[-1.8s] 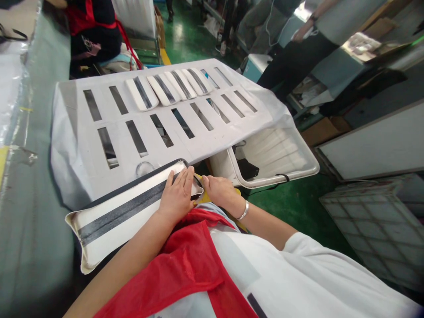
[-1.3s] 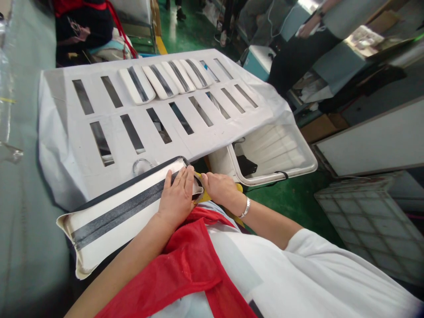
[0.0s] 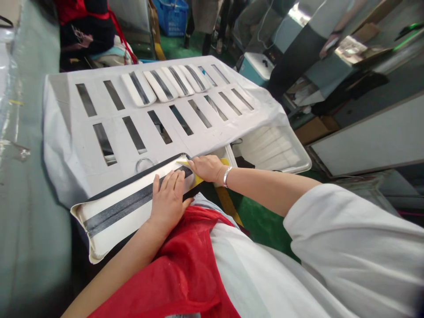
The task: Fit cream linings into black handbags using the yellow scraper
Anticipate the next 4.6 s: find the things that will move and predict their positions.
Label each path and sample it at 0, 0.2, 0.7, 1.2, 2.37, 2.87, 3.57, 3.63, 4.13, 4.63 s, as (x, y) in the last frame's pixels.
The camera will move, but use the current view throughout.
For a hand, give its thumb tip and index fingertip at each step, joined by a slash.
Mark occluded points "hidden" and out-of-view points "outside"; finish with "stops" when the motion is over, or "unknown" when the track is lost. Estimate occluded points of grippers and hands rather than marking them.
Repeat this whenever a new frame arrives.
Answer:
black handbag with cream lining: (131, 206) (130, 208) (138, 208) (138, 207) (141, 204) (143, 203) stops
yellow scraper: (198, 176) (197, 176) (216, 164) (193, 158) (193, 140) (186, 138) (185, 131) (185, 131) (186, 131) (195, 132)
left hand: (190, 194)/(183, 172) (187, 202)/(186, 185) (201, 203)/(204, 187) (201, 200)/(203, 185) (184, 172)/(181, 162) (187, 169)/(185, 159) (186, 170)/(184, 158) (186, 170)/(183, 157) (187, 172)/(184, 158) (190, 175)/(186, 162)
right hand: (189, 165)/(195, 165) (187, 165)/(195, 166) (215, 139)/(209, 159) (184, 137)/(185, 152) (191, 119)/(189, 139) (185, 118)/(182, 138) unknown

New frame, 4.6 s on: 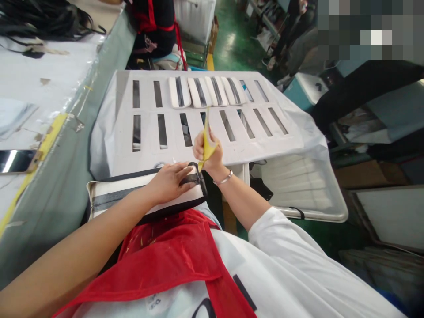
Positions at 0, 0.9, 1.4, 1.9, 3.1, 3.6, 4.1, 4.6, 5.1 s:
yellow scraper: (207, 146) (213, 169) (216, 185) (209, 176) (113, 165) (103, 167) (105, 167) (115, 169) (127, 168)
left hand: (193, 185)/(194, 170) (197, 203)/(198, 182) (195, 208)/(201, 200) (196, 207)/(201, 199) (72, 185)/(106, 178) (69, 190)/(109, 183) (89, 192)/(107, 186) (85, 187)/(104, 179) (92, 183)/(107, 176)

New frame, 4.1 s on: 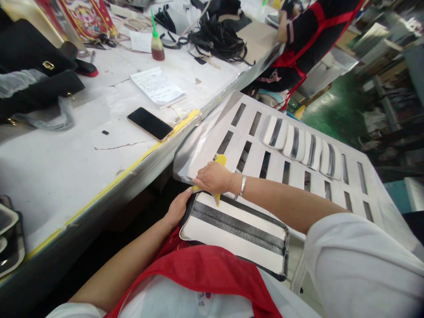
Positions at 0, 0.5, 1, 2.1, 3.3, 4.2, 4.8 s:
black handbag with cream lining: (235, 232) (236, 230) (235, 231) (237, 242) (237, 240) (237, 240) hidden
yellow scraper: (215, 179) (219, 186) (230, 192) (211, 283) (207, 225) (164, 272) (163, 256)
left hand: (193, 192)/(198, 189) (196, 188)/(202, 184) (206, 191)/(209, 186) (180, 212)/(178, 219) (189, 217)/(176, 220) (192, 218)/(186, 219) unknown
right hand: (193, 183)/(202, 184) (197, 183)/(208, 187) (208, 188)/(216, 191) (205, 259)/(204, 260) (203, 239)/(203, 222) (167, 259)/(162, 260) (167, 242)/(165, 240)

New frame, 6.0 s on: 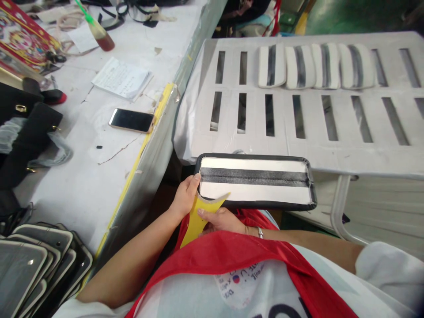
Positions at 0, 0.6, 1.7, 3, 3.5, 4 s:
black handbag with cream lining: (255, 181) (264, 188) (249, 192) (256, 192) (242, 187) (242, 189)
yellow scraper: (199, 218) (197, 225) (252, 166) (168, 200) hidden hidden
left hand: (200, 173)/(205, 185) (225, 188)/(235, 171) (198, 173)/(199, 161) unknown
right hand: (197, 212)/(195, 213) (197, 214)/(197, 214) (254, 163)/(244, 157) (163, 243)/(173, 223) (327, 172)/(315, 167) (314, 166)/(300, 165)

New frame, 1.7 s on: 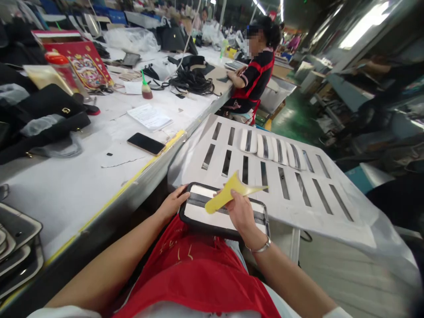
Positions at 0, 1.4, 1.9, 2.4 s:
yellow scraper: (229, 193) (168, 202) hidden hidden
right hand: (230, 189)/(224, 187) (156, 234)/(165, 222) (273, 211)/(268, 207) (268, 207)/(259, 205)

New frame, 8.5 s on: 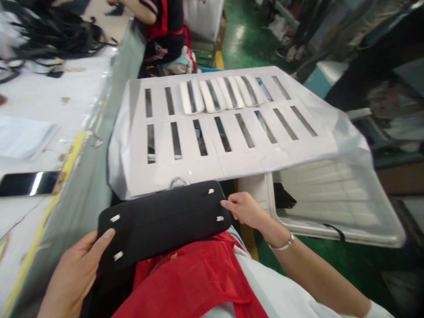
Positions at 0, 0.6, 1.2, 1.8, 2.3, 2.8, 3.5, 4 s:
black handbag with cream lining: (166, 225) (168, 221) (165, 220) (165, 219) (163, 221) (166, 218) (163, 216) (173, 224)
left hand: (118, 227)/(126, 231) (105, 236)/(105, 254) (106, 237)/(107, 251) (109, 237)/(105, 252) (111, 241)/(103, 254) (111, 230)/(105, 246) (110, 228)/(100, 246) (166, 203)/(167, 187)
right hand: (223, 202)/(235, 214) (214, 203)/(231, 213) (213, 204)/(229, 214) (214, 204)/(230, 216) (211, 206)/(229, 216) (213, 203)/(231, 211) (209, 201)/(227, 211) (221, 201)/(231, 212)

